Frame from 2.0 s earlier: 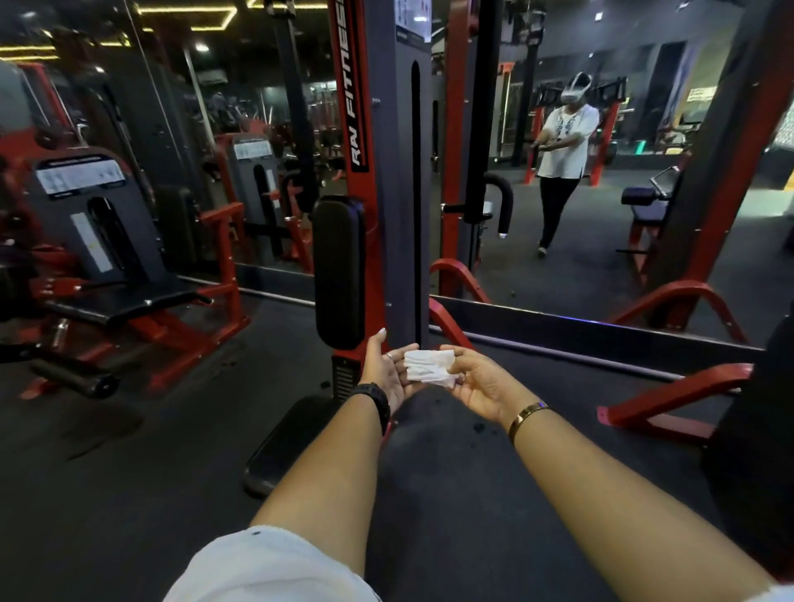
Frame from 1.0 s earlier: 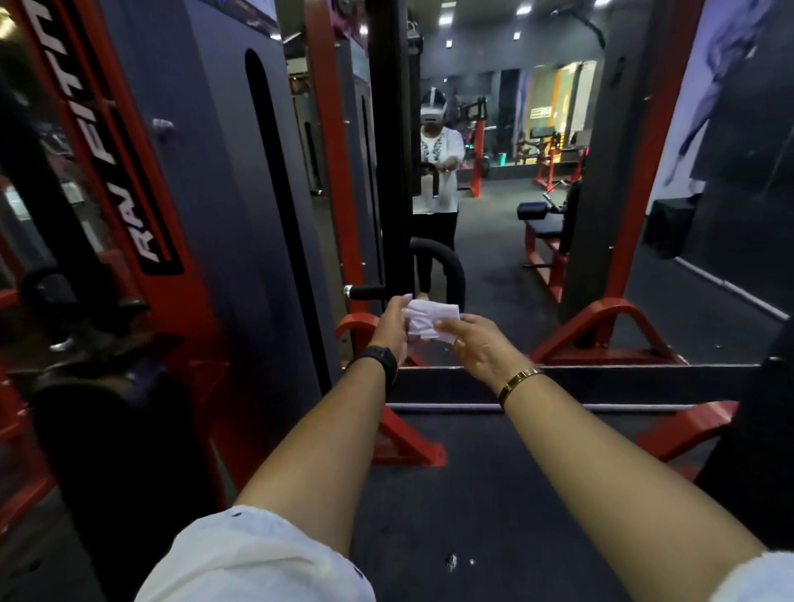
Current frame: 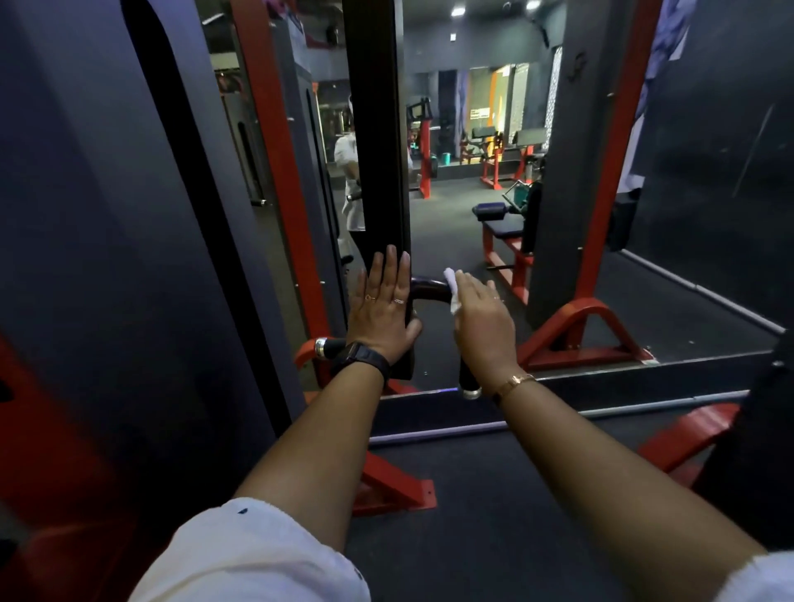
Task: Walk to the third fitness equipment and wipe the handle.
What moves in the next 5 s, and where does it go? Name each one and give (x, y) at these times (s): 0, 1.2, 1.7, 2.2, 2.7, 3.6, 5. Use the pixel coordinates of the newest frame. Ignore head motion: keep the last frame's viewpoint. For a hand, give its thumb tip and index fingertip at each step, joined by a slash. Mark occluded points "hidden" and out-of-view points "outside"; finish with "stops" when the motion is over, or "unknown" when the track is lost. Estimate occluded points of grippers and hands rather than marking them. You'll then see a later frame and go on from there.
white cleaning wipe: (452, 288) (448, 293) (473, 307) (468, 325) (457, 345) (481, 296) (467, 330)
left hand: (410, 316)/(397, 248) (415, 299)/(404, 246) (432, 299)/(436, 254) (436, 312)/(447, 260) (439, 314)/(449, 261) (456, 305)/(467, 267) (462, 305)/(461, 269)
right hand: (459, 302)/(453, 276) (484, 330)/(463, 290) (485, 339)/(464, 303) (479, 347)/(462, 323) (467, 371)/(455, 353) (484, 332)/(488, 286) (471, 362)/(453, 339)

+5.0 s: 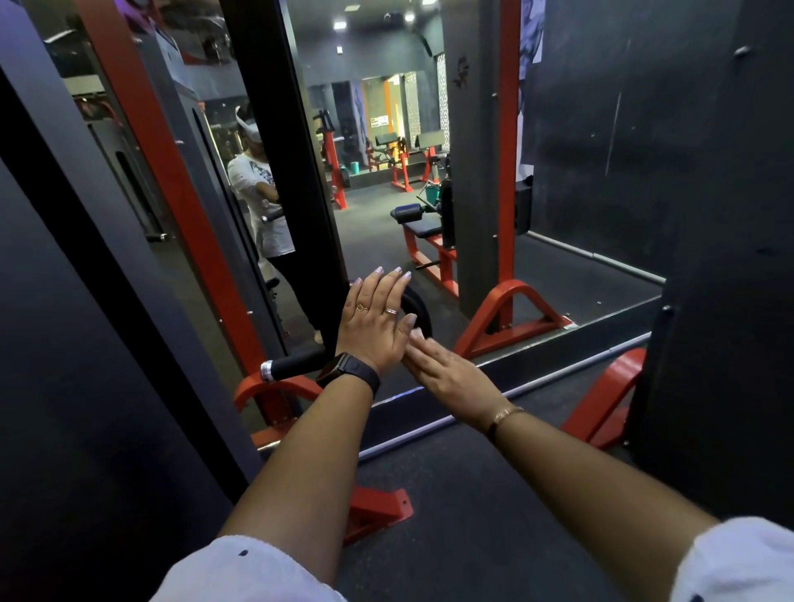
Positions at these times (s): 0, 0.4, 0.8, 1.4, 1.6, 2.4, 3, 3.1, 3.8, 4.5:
white cleaning wipe: (416, 335) (416, 355) (416, 375) (438, 385) (426, 381) (439, 322) (424, 312) (434, 298) (364, 288) (355, 287)
left hand: (407, 311)/(398, 276) (407, 312)/(400, 274) (407, 312)/(400, 273) (409, 311)/(400, 274) (410, 312)/(401, 276) (414, 311)/(399, 274) (361, 317)/(367, 262) (358, 319)/(357, 256) (360, 322)/(327, 253) (359, 324)/(327, 253)
right hand: (426, 366)/(404, 347) (418, 363)/(397, 346) (438, 402)/(413, 381) (439, 382)/(433, 377) (440, 365)/(421, 367) (436, 321)/(418, 323) (445, 347)/(433, 303) (439, 327)/(444, 283) (390, 316)/(359, 297) (365, 286)/(353, 262)

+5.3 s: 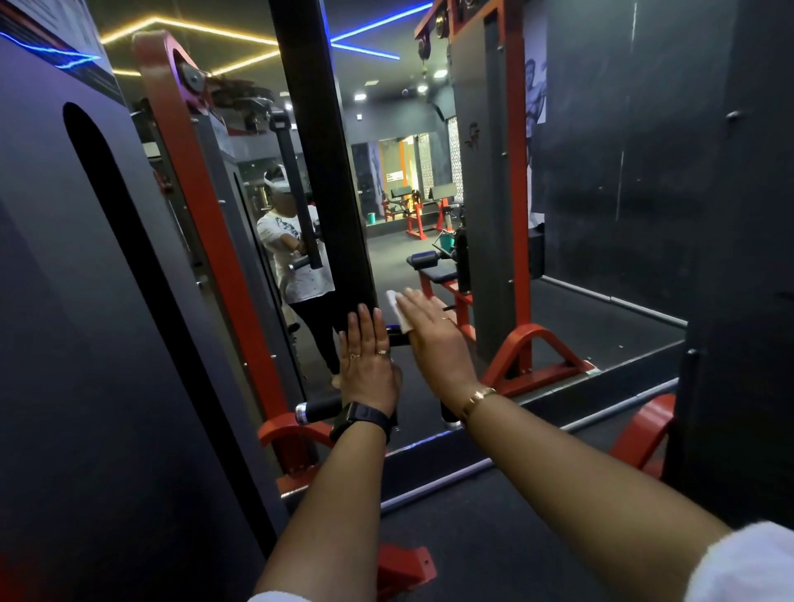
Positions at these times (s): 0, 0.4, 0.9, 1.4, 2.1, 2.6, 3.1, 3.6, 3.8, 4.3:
white cleaning wipe: (397, 310) (436, 347) (446, 342) (420, 332) (436, 364) (424, 368) (429, 374) (444, 311) (437, 337) (425, 333)
left hand: (385, 370)/(366, 301) (388, 376)/(367, 310) (389, 372)/(367, 304) (389, 369)/(369, 306) (388, 362)/(371, 306) (391, 363)/(372, 307) (393, 369)/(403, 324) stops
right hand: (417, 331)/(403, 295) (461, 369)/(439, 339) (460, 354)/(445, 322) (429, 360)/(405, 346) (446, 382)/(424, 371) (436, 394)/(418, 382) (450, 397)/(432, 381) (466, 333)/(449, 300) (451, 364)/(433, 330) (447, 353)/(431, 325)

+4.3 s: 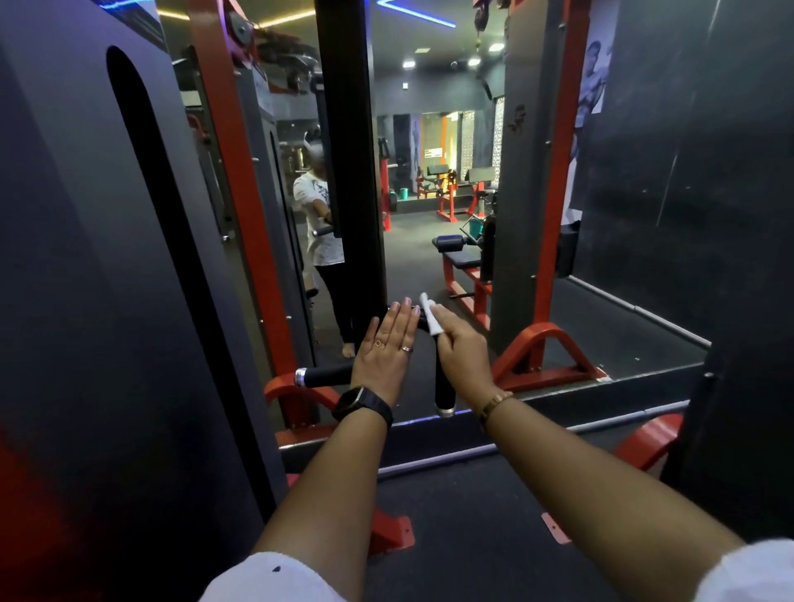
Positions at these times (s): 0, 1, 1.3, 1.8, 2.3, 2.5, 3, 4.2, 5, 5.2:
white cleaning wipe: (429, 315) (450, 321) (445, 323) (463, 334) (435, 315) (422, 319) (435, 322) (397, 320) (446, 342) (436, 321)
left hand: (395, 347)/(412, 307) (440, 337)/(423, 306) (436, 335)/(418, 303) (452, 335)/(415, 303) (452, 347)/(411, 306) (450, 349)/(412, 303) (447, 336)/(396, 318) (434, 348)/(407, 320) (382, 312)/(349, 306) (382, 312)/(349, 307)
right hand: (447, 338)/(436, 308) (466, 342)/(447, 316) (452, 336)/(434, 307) (479, 333)/(451, 337) (441, 311)/(427, 311) (428, 317)/(409, 307) (445, 323)/(419, 310) (405, 334)/(392, 317) (440, 352)/(454, 341) (438, 333)/(445, 328)

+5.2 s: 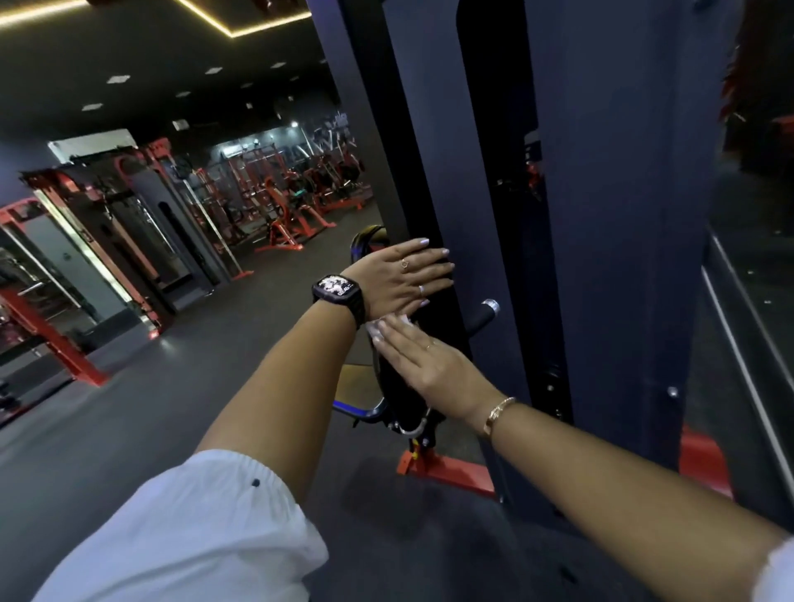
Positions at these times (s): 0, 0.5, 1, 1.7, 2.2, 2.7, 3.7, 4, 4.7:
white cleaning wipe: (382, 326) (374, 361) (378, 393) (386, 362) (384, 390) (426, 389) (432, 429) (435, 442) (419, 448)
left hand: (426, 291)/(448, 269) (431, 299)/(447, 275) (429, 298)/(449, 277) (435, 301)/(450, 276) (428, 316)/(457, 284) (415, 315)/(445, 290) (424, 316)/(454, 294) stops
right hand: (401, 353)/(377, 339) (388, 389)/(372, 379) (392, 414)/(372, 396) (404, 376)/(377, 355) (414, 388)/(387, 367) (451, 420)/(431, 386) (440, 451)/(435, 412) (444, 435)/(429, 430) (434, 438)/(419, 448)

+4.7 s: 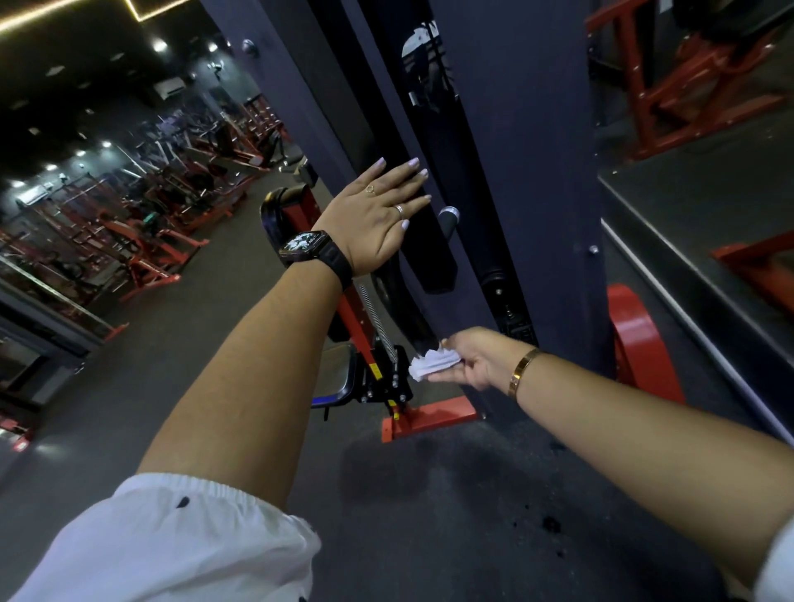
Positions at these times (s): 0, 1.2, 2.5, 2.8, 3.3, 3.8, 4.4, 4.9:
white cleaning wipe: (434, 364) (387, 329) (393, 267) (403, 358) (383, 310) (370, 288) (372, 306) (417, 359)
left hand: (406, 216)/(422, 192) (405, 215)/(418, 194) (393, 219)/(407, 185) (383, 217)/(394, 176) (374, 219)/(383, 177) (369, 219)/(379, 177) (373, 217)/(379, 177) (380, 215)/(384, 176)
right hand: (444, 348)/(434, 364) (404, 336)/(393, 338) (425, 265)/(397, 243) (445, 362)/(398, 334) (409, 317)/(383, 307) (385, 306)/(365, 268) (396, 326)/(370, 289) (419, 374)/(408, 368)

